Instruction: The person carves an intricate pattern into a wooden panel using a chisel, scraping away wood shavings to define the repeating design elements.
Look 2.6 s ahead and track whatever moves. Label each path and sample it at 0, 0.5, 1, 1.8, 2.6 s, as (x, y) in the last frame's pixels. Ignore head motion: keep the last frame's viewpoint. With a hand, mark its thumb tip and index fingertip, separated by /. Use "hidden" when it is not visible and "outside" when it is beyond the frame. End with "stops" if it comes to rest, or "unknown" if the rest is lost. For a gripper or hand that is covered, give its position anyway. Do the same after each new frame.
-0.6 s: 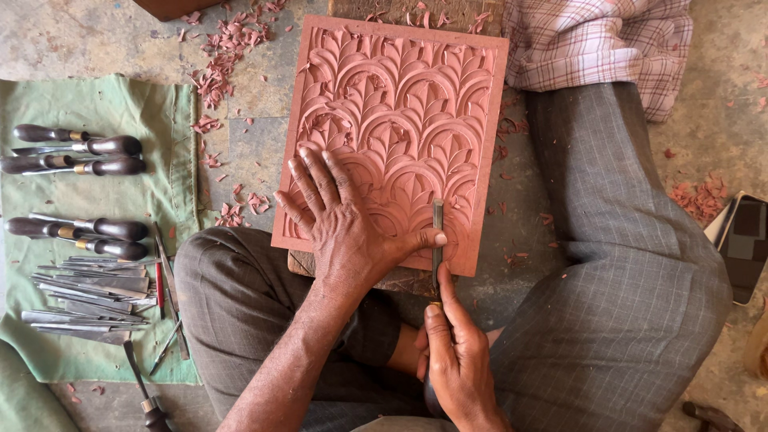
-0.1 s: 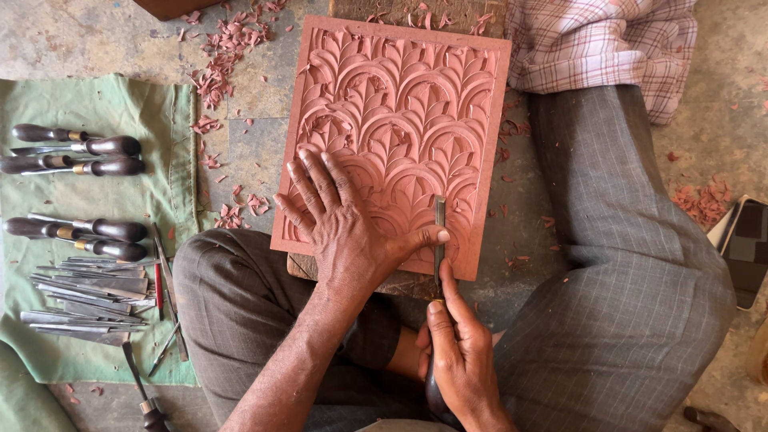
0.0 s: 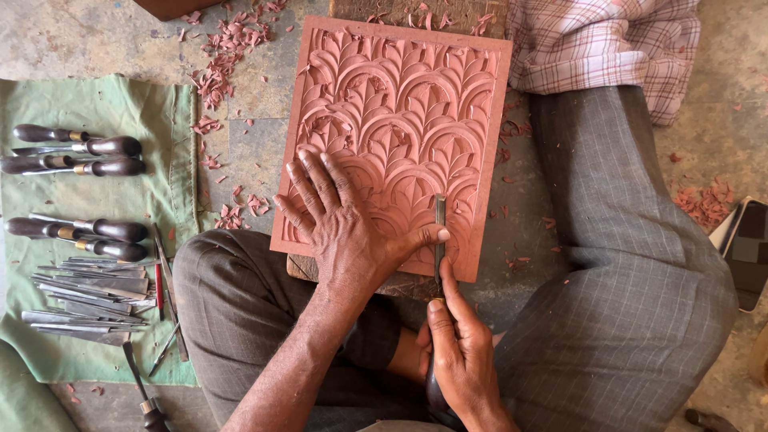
dark-handled carving chisel: (438, 298) (442, 296) (440, 300) (447, 297) (446, 279)
left hand: (442, 239)/(318, 157) (439, 236)/(320, 156) (439, 240)/(320, 155) (441, 237)/(320, 156) (437, 221)/(314, 155)
right hand: (434, 308)/(444, 262) (436, 305)/(446, 257) (437, 308)/(445, 258) (441, 306)/(448, 254) (443, 288)/(443, 242)

